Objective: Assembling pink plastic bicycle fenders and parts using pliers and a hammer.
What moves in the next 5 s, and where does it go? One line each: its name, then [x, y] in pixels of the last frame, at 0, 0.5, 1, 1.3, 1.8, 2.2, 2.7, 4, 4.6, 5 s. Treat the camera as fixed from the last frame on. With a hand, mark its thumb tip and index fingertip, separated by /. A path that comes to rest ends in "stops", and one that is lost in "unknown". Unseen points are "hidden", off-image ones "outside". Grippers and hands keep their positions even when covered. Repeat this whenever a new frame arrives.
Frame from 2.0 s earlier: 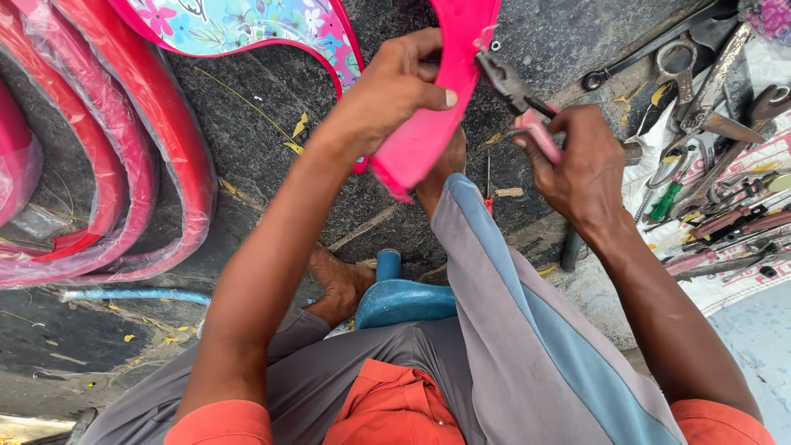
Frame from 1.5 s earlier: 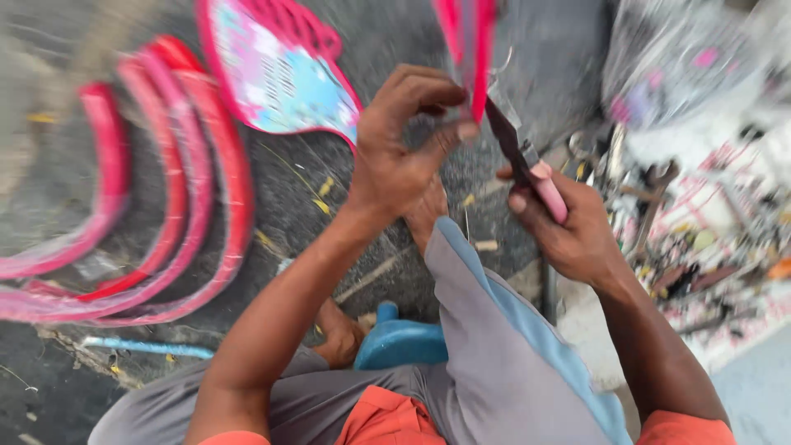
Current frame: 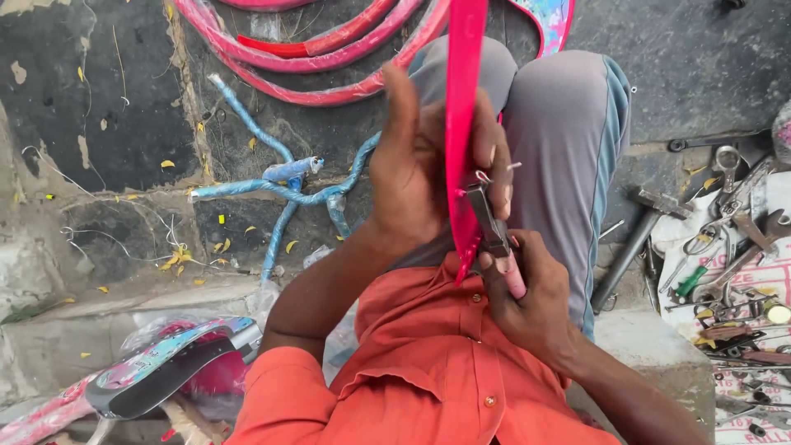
pink-handled pliers: [494, 235] [492, 230] [527, 230] [591, 273] outside [691, 238] [671, 206] [617, 229] [481, 229] [451, 236]
pink floral plastic chain guard: [462, 124] [511, 126] [520, 143] [572, 151] [603, 129] [569, 147] [530, 131] [510, 92] [360, 137] [340, 136]
bent metal wire pin: [487, 177] [509, 188] [541, 157] hidden hidden hidden [691, 121] [602, 147] [455, 174] [413, 188]
left hand: [384, 85]/[479, 150] [481, 54]/[496, 162] [480, 59]/[521, 149] [595, 253]/[567, 100] [584, 253]/[571, 116] [609, 148]/[592, 51] [574, 166]/[554, 107] [586, 184]/[563, 92] [289, 174]/[431, 75] [274, 178]/[420, 80]
right hand: [487, 255]/[499, 243] [484, 245]/[498, 231] [488, 271]/[502, 260] [528, 303]/[546, 288] [667, 261]/[683, 234] [615, 237]/[648, 245] [582, 263]/[608, 257] [596, 265]/[610, 255] [487, 244]/[497, 226] [461, 253]/[466, 231]

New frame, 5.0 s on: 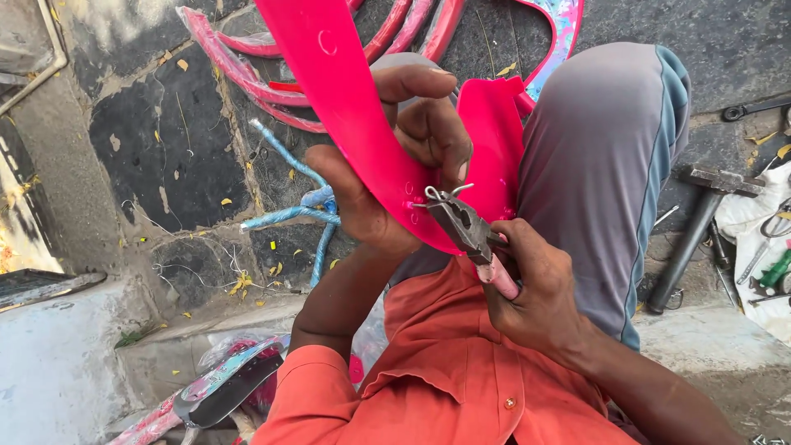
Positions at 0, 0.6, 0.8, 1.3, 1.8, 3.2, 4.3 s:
pink-handled pliers: [476, 242] [483, 204] [507, 211] [581, 230] [579, 208] [609, 80] [557, 152]
pink floral plastic chain guard: [365, 136] [439, 146] [454, 163] [499, 157] [474, 147] [529, 108] [482, 111]
bent metal wire pin: [439, 195] [486, 189] [507, 176] hidden hidden hidden [557, 93]
left hand: [305, 170]/[439, 87] [474, 203]/[406, 137] [482, 204]/[413, 142] [543, 215]/[457, 110] [502, 246]/[490, 114] [521, 77]/[507, 83] [467, 103]/[473, 158]
right hand: [486, 260]/[491, 236] [473, 235]/[489, 215] [480, 223]/[491, 211] [537, 264]/[543, 249] [559, 281]/[563, 259] [580, 144]/[617, 120] [553, 196]/[566, 175]

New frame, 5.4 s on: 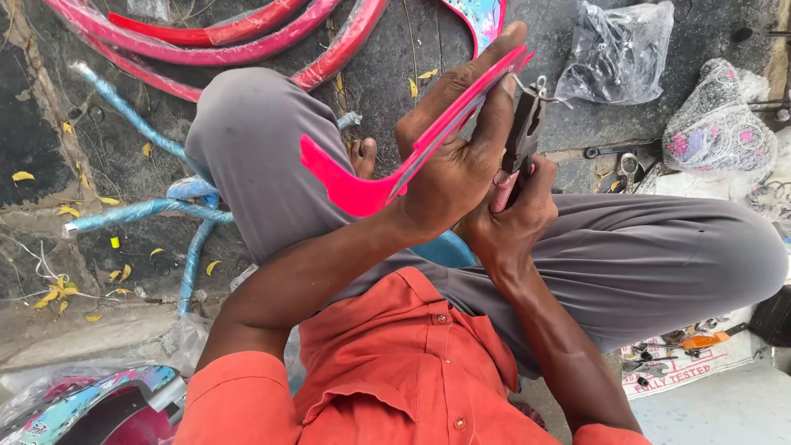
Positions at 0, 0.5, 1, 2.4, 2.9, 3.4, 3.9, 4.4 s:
pink-handled pliers: [519, 142] [521, 146] [515, 146] hidden hidden [572, 254] [535, 228] [535, 228]
pink floral plastic chain guard: [426, 148] [440, 172] [441, 174] hidden hidden [492, 34] [450, 68] [453, 71]
left hand: [507, 83]/[509, 44] [510, 92]/[511, 56] [503, 97]/[504, 61] unknown
right hand: [492, 165]/[517, 164] [495, 167]/[520, 162] [490, 168]/[519, 166] outside outside/[780, 346] [569, 270]/[569, 278] [557, 166]/[567, 160] [555, 101]/[571, 89]

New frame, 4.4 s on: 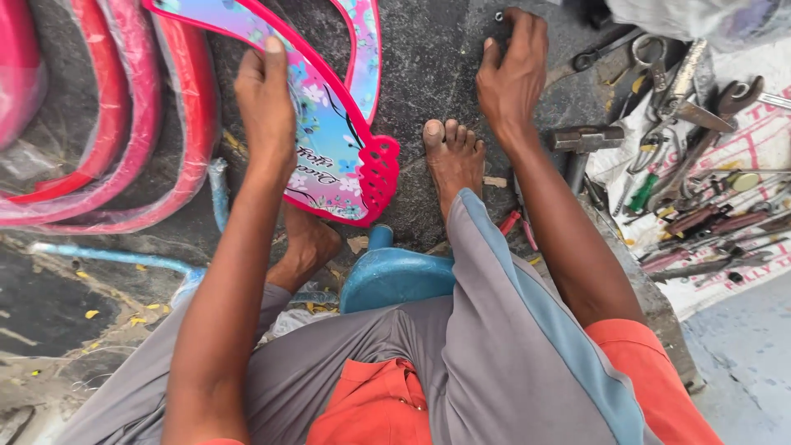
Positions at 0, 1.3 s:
pink floral plastic chain guard: [315, 124] outside
pink floral plastic chain guard: [362, 43] outside
left hand: [266, 37]/[287, 63] outside
right hand: [493, 42]/[509, 14] outside

